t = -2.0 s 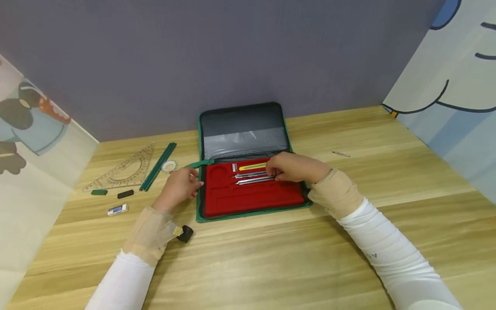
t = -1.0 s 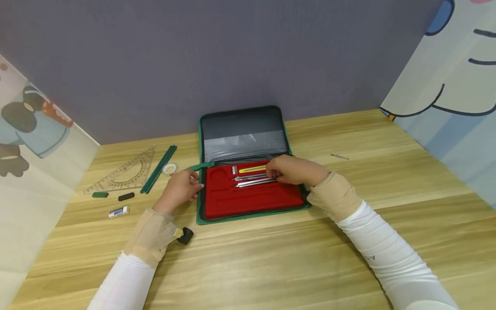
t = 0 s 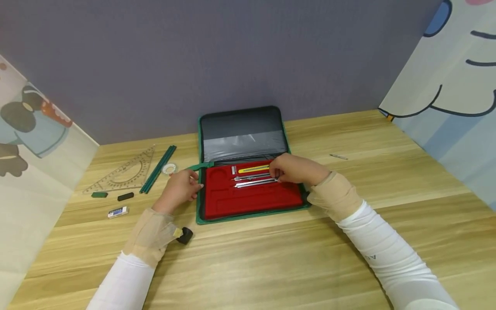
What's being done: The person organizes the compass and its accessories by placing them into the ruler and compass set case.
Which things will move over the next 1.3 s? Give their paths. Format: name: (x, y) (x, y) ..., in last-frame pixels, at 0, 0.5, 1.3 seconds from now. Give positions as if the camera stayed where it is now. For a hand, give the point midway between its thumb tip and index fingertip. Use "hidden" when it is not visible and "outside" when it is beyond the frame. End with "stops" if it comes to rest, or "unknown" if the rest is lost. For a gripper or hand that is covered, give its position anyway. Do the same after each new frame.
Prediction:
right hand: (279, 181) (278, 180) (299, 163)

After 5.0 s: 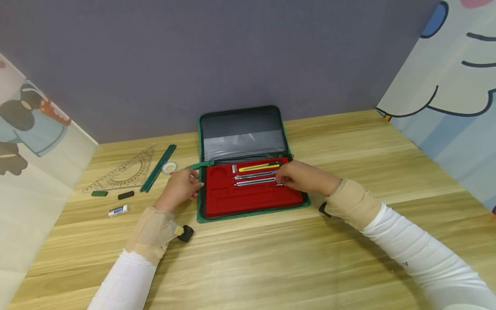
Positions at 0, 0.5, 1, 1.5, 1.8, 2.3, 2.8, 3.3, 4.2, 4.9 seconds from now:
left hand: (201, 182) (201, 182) (201, 182) (201, 182) (201, 183) (202, 183) (208, 183) (207, 180) (176, 165) (177, 169)
right hand: (284, 185) (285, 186) (284, 186) (286, 183) (291, 171) (301, 168) (304, 170) (309, 169) stops

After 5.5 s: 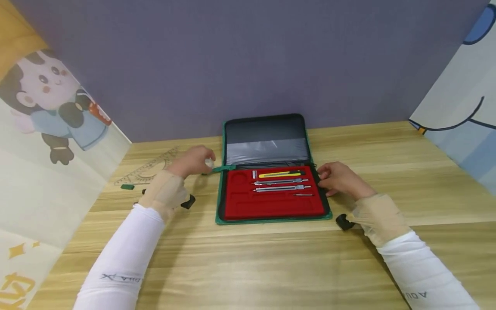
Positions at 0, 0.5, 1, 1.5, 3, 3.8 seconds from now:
small white tape roll: (209, 163) (237, 173) (242, 177) stops
green pencil: (178, 169) (178, 169) (178, 169) (178, 169) (178, 169) (187, 162)
left hand: (213, 164) (242, 174) (247, 178) (246, 180) (201, 164) (181, 171)

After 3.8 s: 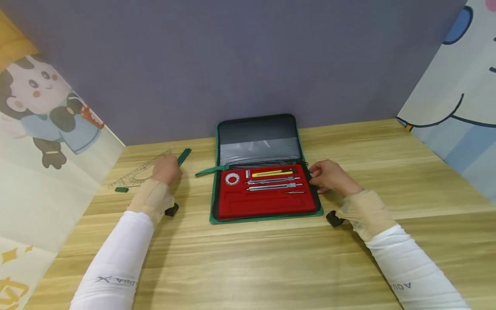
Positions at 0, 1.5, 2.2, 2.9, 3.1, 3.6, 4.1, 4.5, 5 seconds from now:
green pencil: (181, 163) (183, 168) (205, 164) (239, 178) (246, 184) (259, 202) (267, 207) (267, 208) (265, 199)
left hand: (174, 172) (177, 174) (200, 166) (233, 179) (240, 186) (255, 203) (262, 209) (264, 209) (238, 188)

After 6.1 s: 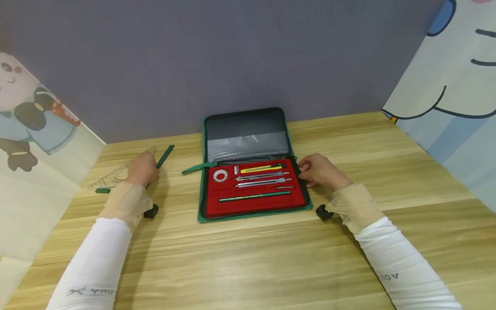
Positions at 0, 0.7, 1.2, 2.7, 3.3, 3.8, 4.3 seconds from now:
green pencil: (160, 165) (161, 166) (162, 168) (223, 179) (251, 200) (255, 204) (256, 203)
left hand: (153, 171) (153, 171) (155, 174) (211, 185) (241, 203) (247, 206) (249, 205)

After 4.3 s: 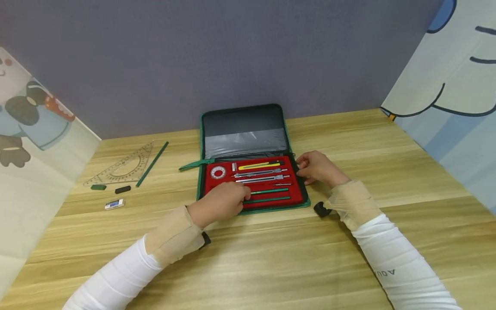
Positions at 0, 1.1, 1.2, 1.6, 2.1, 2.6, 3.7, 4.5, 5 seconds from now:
green pencil: (153, 164) (153, 164) (153, 164) (156, 159) (154, 162) (160, 164) (236, 180) (251, 197) (251, 197)
left hand: (247, 203) (192, 170) (184, 167) (154, 167) (147, 161) (155, 169) (228, 183) (244, 199) (244, 199)

